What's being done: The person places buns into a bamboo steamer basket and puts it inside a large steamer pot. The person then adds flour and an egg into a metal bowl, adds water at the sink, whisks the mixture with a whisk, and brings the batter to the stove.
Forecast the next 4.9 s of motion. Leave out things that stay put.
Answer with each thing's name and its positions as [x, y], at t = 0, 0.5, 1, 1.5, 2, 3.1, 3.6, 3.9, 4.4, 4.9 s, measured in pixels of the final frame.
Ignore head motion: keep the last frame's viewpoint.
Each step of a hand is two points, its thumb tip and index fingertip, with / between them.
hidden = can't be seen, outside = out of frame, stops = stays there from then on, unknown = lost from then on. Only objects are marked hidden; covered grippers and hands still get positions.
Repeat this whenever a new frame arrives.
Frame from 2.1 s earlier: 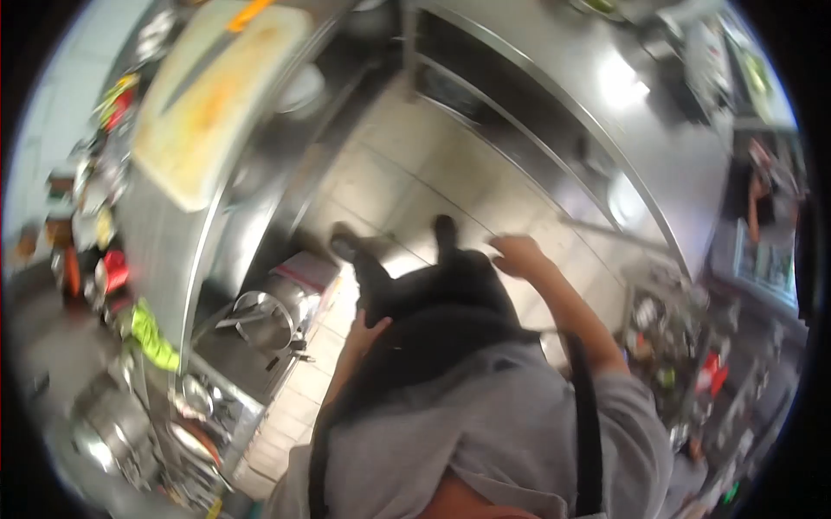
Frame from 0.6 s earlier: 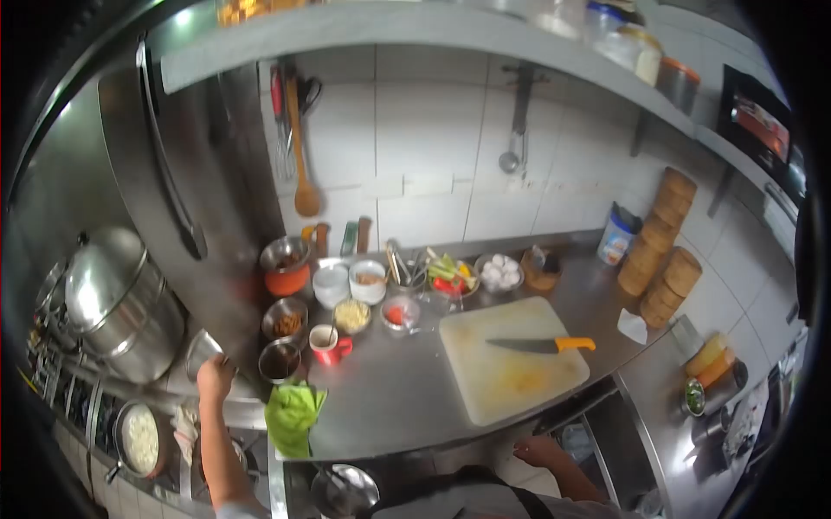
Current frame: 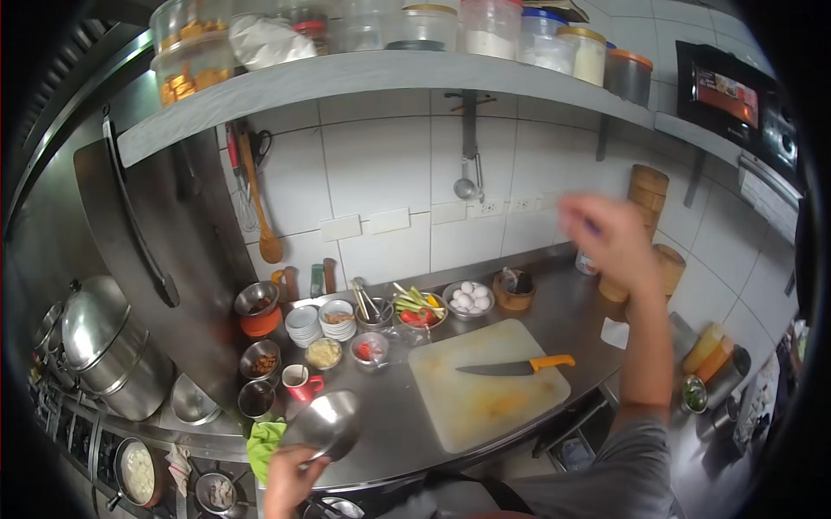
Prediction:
steel mixing bowl: [322, 427] [362, 389] stops
clear plastic flour container: [428, 31] [428, 31] [428, 31] [428, 31] hidden hidden hidden hidden [279, 406] [341, 442]
mustard yellow container lid: [430, 9] [430, 9] [430, 9] [430, 9] hidden hidden hidden hidden [310, 376] [369, 434]
left hand: [326, 463]/[320, 462] [399, 364]/[392, 334] [412, 53]/[393, 43] [398, 43]/[383, 46] [355, 69]/[340, 73] unknown
right hand: [568, 223]/[568, 204] [606, 65]/[604, 56] [554, 45]/[548, 37] [494, 21]/[489, 20] outside unknown

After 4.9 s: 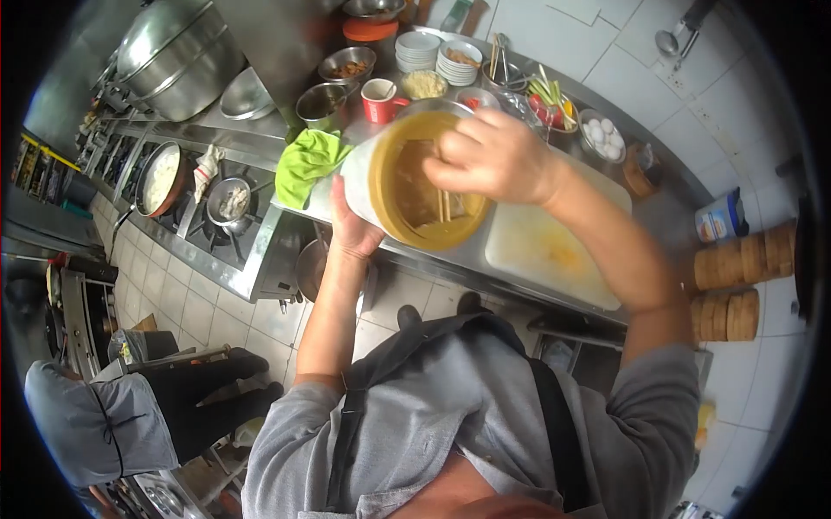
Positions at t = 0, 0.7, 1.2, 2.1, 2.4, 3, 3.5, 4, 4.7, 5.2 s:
clear plastic flour container: [387, 182] [414, 199] [417, 127] [424, 126] [428, 118] [438, 109] [369, 111] [394, 142] hidden hidden
mustard yellow container lid: [431, 180] [535, 209] [522, 184] [522, 184] [522, 184] [522, 184] [522, 184] [471, 119] hidden hidden
small clear flour scoop: hidden [400, 208] [427, 182] [465, 147] [464, 151] [483, 136] hidden hidden hidden hidden
left hand: [329, 174]/[383, 153] [334, 179]/[382, 163] [379, 99]/[395, 101] [434, 106]/[395, 93] [446, 114]/[396, 76] [458, 112]/[412, 62] [320, 128]/[352, 115] [323, 160]/[366, 140] [546, 108]/[508, 9] [510, 131]/[516, 116]
right hand: [457, 168]/[444, 167] [554, 206]/[541, 201] [441, 148]/[437, 135] [472, 138]/[468, 145] [475, 136]/[474, 141] [497, 127]/[496, 131] [517, 118]/[535, 130] [477, 178]/[492, 153] unknown

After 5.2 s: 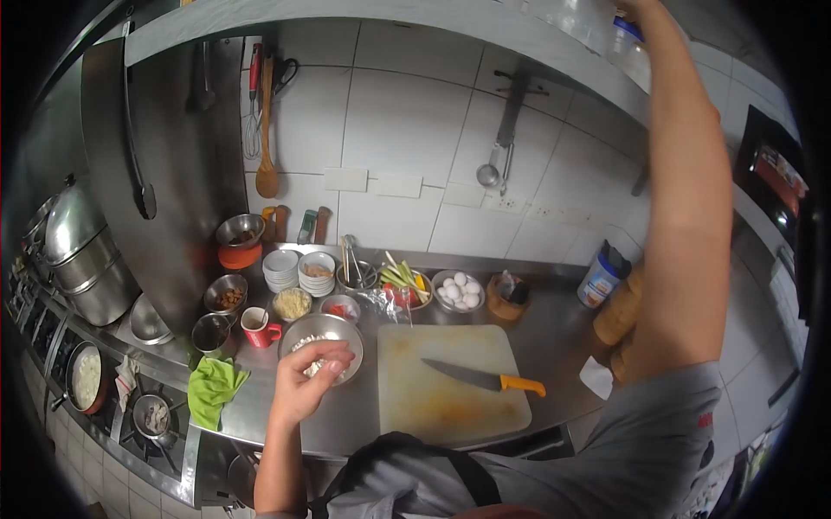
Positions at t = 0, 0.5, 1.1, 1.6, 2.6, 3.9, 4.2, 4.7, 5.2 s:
steel mixing bowl: [325, 348] [325, 348] [325, 348] [325, 348] [325, 348] [325, 348] [325, 348] [317, 387] [227, 487]
white egg: hidden hidden [465, 294] [465, 325] [350, 445] [314, 366] [310, 374] [381, 401] [363, 489]
left hand: [339, 363]/[343, 347] [327, 344]/[327, 338] [342, 388]/[341, 374] [328, 429]/[331, 420] [298, 437]/[297, 418] [295, 385]/[295, 369] [312, 382]/[302, 360] [288, 417]/[290, 428] outside
right hand: outside [593, 84]/[600, 65] [469, 298]/[471, 295] [470, 313]/[457, 323] [344, 441]/[350, 432] [312, 369]/[319, 361] [321, 351]/[314, 361] [391, 370]/[375, 383] [358, 462]/[353, 479]

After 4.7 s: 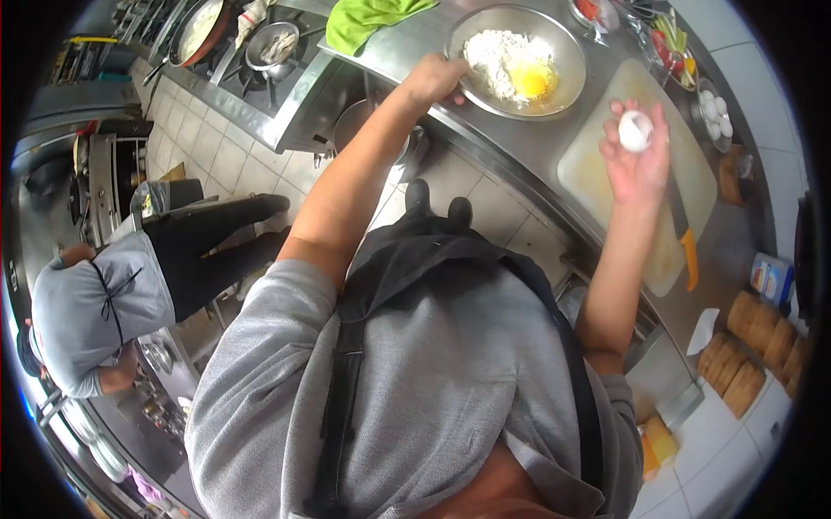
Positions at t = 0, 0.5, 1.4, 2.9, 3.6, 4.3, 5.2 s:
steel mixing bowl: [515, 62] [294, 139] [201, 197] [326, 33] [320, 32] [304, 20] [245, 85]
white egg: [635, 131] [500, 211] [291, 94] [685, 67] [661, 29] hidden hidden
left hand: [466, 68]/[459, 83] [269, 172]/[279, 178] [195, 225]/[202, 218] [279, 78]/[288, 82] [279, 74]/[285, 79] [272, 79]/[282, 80] [240, 136]/[251, 135]
right hand: [660, 110]/[630, 104] [521, 174]/[496, 189] [294, 78]/[312, 81] [666, 62]/[683, 69] unknown

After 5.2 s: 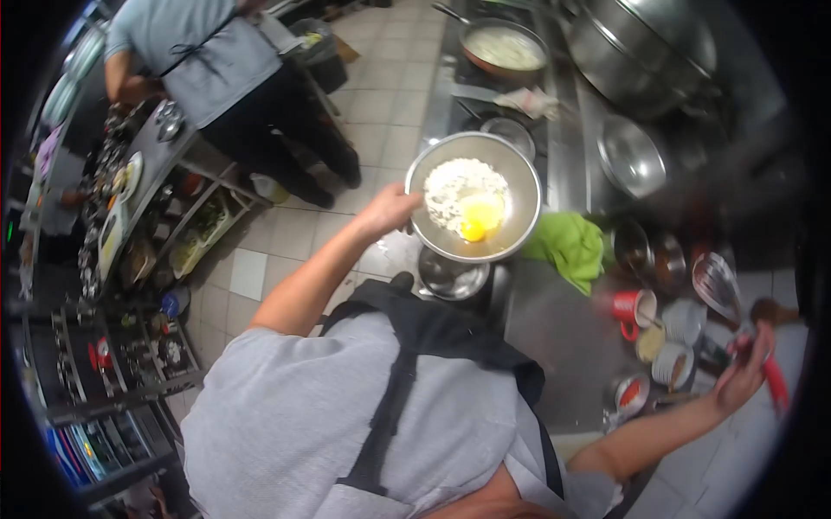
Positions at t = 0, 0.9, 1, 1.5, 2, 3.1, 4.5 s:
steel mixing bowl: [473, 197] [303, 128] [315, 113] [367, 30] [367, 1] outside outside
red-handled wire whisk: [745, 332] [372, 115] [373, 113] [416, 80] [448, 21] outside outside
left hand: [421, 201]/[424, 207] [273, 133]/[281, 136] [284, 118]/[292, 121] [340, 41]/[344, 48] [352, 13]/[356, 16] outside outside
right hand: [765, 341]/[762, 324] [388, 111]/[393, 118] [386, 109]/[393, 116] [420, 87]/[429, 88] [451, 23]/[460, 31] outside outside

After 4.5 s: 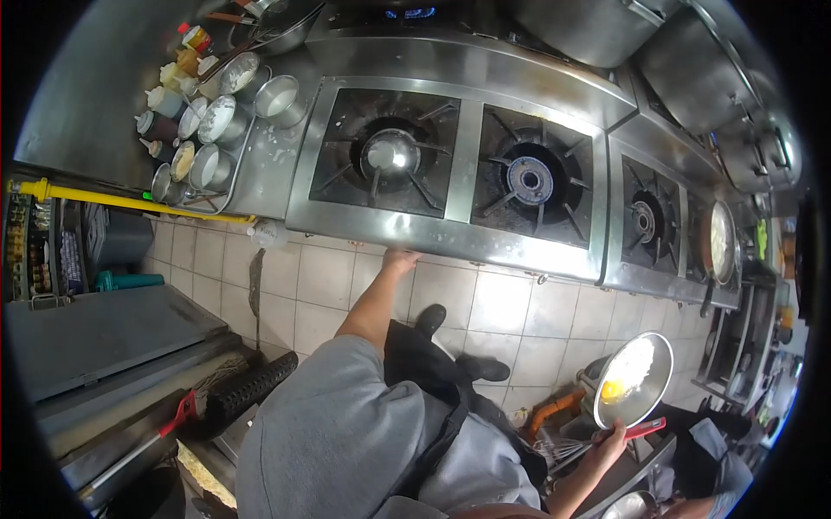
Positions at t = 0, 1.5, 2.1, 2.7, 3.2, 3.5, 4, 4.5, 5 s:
steel mixing bowl: [634, 381] [587, 463] [619, 500] [640, 494] [650, 481] [651, 482] [649, 479] [646, 499] [647, 498]
red-handled wire whisk: [602, 441] [568, 498] outside outside outside stops
left hand: [422, 251]/[409, 241] [596, 445]/[595, 435] [634, 487]/[630, 483] [657, 480]/[653, 477] [667, 468]/[663, 465] [668, 469]/[664, 466] [666, 467]/[662, 463] [662, 484]/[657, 483] [664, 484]/[658, 484]
right hand: [621, 420]/[617, 422] [568, 492]/[564, 489] outside outside outside stops

